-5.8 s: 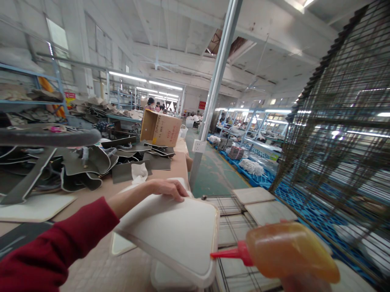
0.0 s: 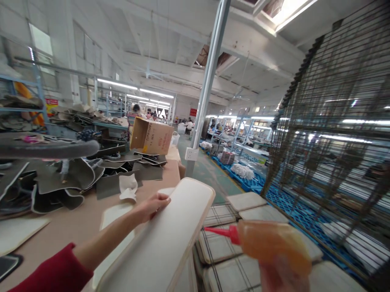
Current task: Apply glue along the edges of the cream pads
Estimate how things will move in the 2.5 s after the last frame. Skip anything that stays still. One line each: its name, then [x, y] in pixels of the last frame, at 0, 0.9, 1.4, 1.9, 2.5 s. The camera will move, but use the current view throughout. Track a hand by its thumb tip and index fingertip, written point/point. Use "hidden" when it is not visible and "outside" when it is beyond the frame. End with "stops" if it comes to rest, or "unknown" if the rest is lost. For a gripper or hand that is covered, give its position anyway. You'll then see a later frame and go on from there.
amber glue bottle with red nozzle: hidden [243, 223] [230, 243] [216, 256] [215, 246]
cream rounded rectangular pad: [165, 243] [182, 245] [177, 243] [175, 242] [175, 239]
left hand: [175, 201]/[175, 205] [176, 219]/[182, 212] [176, 215]/[182, 205] stops

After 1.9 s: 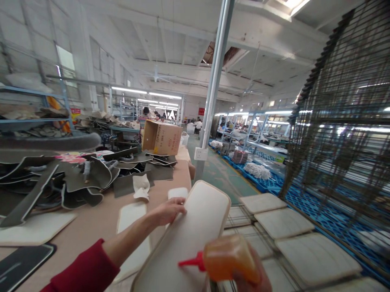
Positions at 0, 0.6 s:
amber glue bottle with red nozzle: [228, 259] [227, 248]

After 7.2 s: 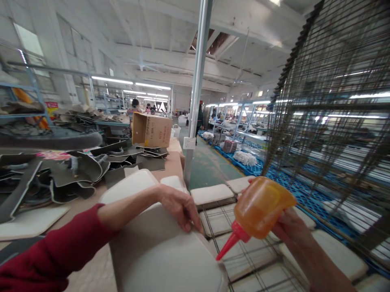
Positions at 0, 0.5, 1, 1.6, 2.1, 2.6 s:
cream rounded rectangular pad: [165, 255] [162, 251] [164, 249] [160, 234] [155, 214] [157, 228]
left hand: [187, 236]/[204, 237] [186, 234]/[202, 237] [187, 230]/[202, 234] [179, 216]/[191, 217] [174, 215]/[187, 207] [175, 206]/[185, 206]
right hand: [278, 210]/[254, 182] [271, 208]/[248, 182] [274, 208]/[253, 184] [270, 213]/[266, 205] unknown

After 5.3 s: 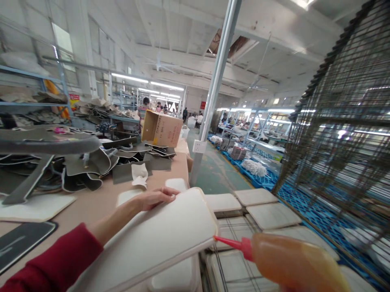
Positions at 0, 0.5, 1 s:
amber glue bottle with red nozzle: hidden [287, 253] [270, 243]
cream rounded rectangular pad: [152, 243] [162, 241] [163, 243]

